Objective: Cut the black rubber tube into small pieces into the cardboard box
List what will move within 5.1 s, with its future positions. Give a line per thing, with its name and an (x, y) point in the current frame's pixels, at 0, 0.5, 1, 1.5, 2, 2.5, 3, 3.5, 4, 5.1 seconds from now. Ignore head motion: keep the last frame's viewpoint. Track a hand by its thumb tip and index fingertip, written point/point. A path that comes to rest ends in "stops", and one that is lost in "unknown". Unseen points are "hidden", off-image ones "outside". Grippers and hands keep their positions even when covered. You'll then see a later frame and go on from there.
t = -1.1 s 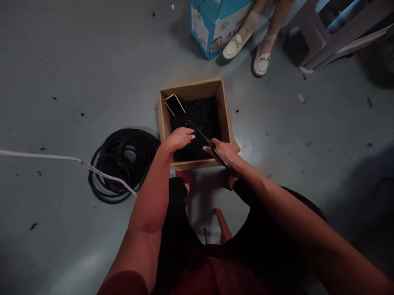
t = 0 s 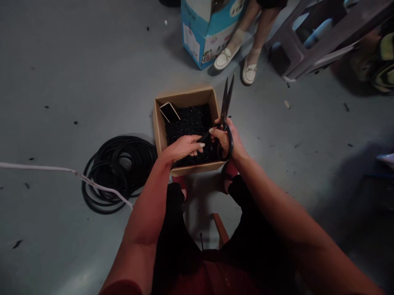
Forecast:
large black scissors: (224, 123) (213, 132) (206, 142) (206, 142) (205, 145) (205, 150) (218, 130) (220, 127) (205, 143) (205, 146)
black rubber tube: (204, 138) (187, 122) (186, 125) (190, 128) (190, 132) (187, 136) (204, 141) (193, 127) (186, 127) (188, 135)
left hand: (204, 145)/(208, 144) (184, 128)/(188, 122) (184, 129)/(187, 123) (186, 133)/(190, 128) (187, 136)/(191, 138) (185, 139)/(188, 141) (201, 147)/(206, 148) (191, 134)/(195, 131) (182, 132)/(186, 127) (186, 139)/(189, 142)
right hand: (210, 130)/(216, 123) (204, 136)/(206, 135) (196, 147)/(199, 140) (198, 145)/(199, 143) (198, 146)/(203, 151) (197, 150)/(204, 154) (204, 136)/(211, 131) (211, 128)/(211, 130) (196, 148)/(199, 144) (198, 148)/(203, 151)

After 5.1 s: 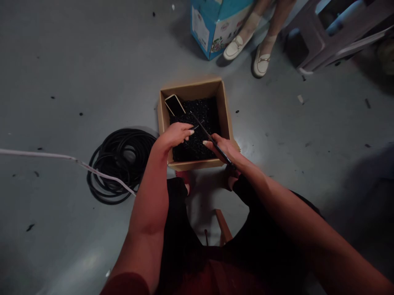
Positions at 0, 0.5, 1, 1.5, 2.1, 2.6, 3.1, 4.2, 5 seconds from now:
large black scissors: (212, 140) (210, 146) (251, 128) (241, 128) (232, 135) (230, 139) (227, 140) (219, 151) (219, 150)
black rubber tube: (195, 128) (191, 132) (209, 123) (208, 109) (213, 115) (211, 119) (211, 122) (206, 133) (209, 138)
left hand: (193, 133)/(195, 135) (190, 136)/(191, 140) (208, 130)/(211, 124) (209, 114)/(214, 111) (214, 120)/(217, 116) (211, 125)/(212, 118) (211, 128)/(213, 126) (205, 138)/(203, 144) (208, 142)/(204, 147)
right hand: (204, 142)/(210, 146) (204, 148)/(210, 150) (240, 130)/(237, 133) (230, 134)/(231, 128) (221, 145)/(226, 135) (221, 152)/(224, 141) (219, 154)/(223, 143) (218, 154)/(219, 156) (215, 154)/(218, 153)

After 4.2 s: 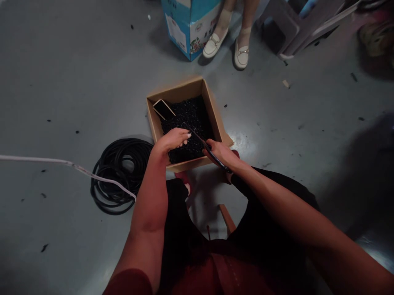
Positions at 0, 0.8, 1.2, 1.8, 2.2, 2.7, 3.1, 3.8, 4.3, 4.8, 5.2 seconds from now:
large black scissors: (206, 147) (206, 146) (210, 146) (214, 134) (213, 133) (211, 132) (211, 134) (210, 138) (213, 135) (208, 140) (208, 144)
black rubber tube: (190, 132) (194, 136) (193, 130) (186, 111) (188, 113) (193, 118) (193, 120) (193, 125) (190, 131) stops
left hand: (190, 137)/(188, 142) (194, 140)/(190, 145) (192, 135)/(190, 140) (187, 116)/(191, 112) (189, 117)/(193, 112) (195, 123)/(198, 120) (194, 124)/(197, 122) (194, 129)/(198, 131) (197, 125)/(195, 132) (193, 132)/(194, 138) (190, 132)/(190, 139)
right hand: (205, 150)/(207, 151) (203, 150)/(207, 149) (204, 148)/(209, 148) (206, 136)/(209, 137) (205, 137)/(209, 134) (202, 141)/(207, 131) (201, 144)/(206, 132) (203, 142)/(206, 138) (207, 137)/(211, 136) (204, 144)/(209, 143) (204, 147)/(209, 147)

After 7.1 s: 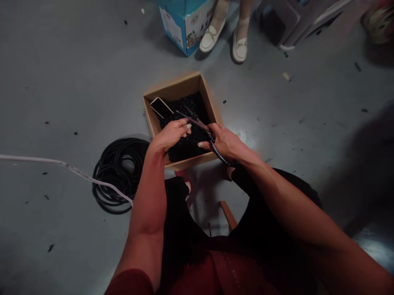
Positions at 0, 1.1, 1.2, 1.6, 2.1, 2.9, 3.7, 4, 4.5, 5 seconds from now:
large black scissors: (208, 132) (209, 139) (211, 132) (220, 115) (234, 109) (207, 131) (206, 135) (206, 136) (207, 135) (206, 138)
black rubber tube: (189, 122) (189, 126) (190, 124) (207, 133) (213, 129) (181, 111) (188, 121) (191, 123) (192, 123) (190, 127)
left hand: (191, 126)/(193, 132) (190, 130)/(189, 138) (191, 129)/(193, 134) (208, 139)/(216, 129) (212, 135)/(213, 132) (180, 116)/(184, 112) (188, 124)/(190, 119) (191, 127)/(193, 123) (193, 128)/(196, 125) (190, 131)/(194, 132)
right hand: (201, 143)/(207, 133) (205, 143)/(210, 143) (205, 138)/(210, 137) (209, 128)/(215, 121) (220, 120)/(226, 112) (200, 136)/(202, 134) (196, 141)/(200, 134) (196, 141)/(201, 133) (199, 139)/(203, 137) (199, 141)/(204, 142)

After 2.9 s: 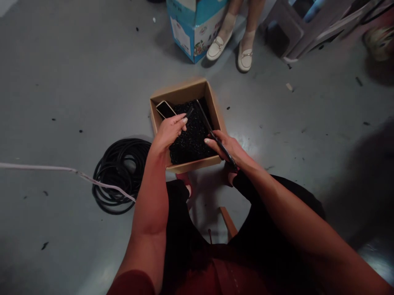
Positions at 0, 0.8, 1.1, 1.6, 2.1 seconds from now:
black rubber tube: (188, 115) (195, 124) (197, 127) (198, 127) (196, 130)
left hand: (187, 120)/(191, 116) (195, 128)/(197, 123) (198, 131)/(199, 127) (199, 131)/(202, 129) (196, 134)/(199, 136)
right hand: (206, 140)/(207, 138) (202, 144)/(205, 138) (202, 145)/(206, 137) (205, 142)/(208, 141) (204, 145)/(209, 146)

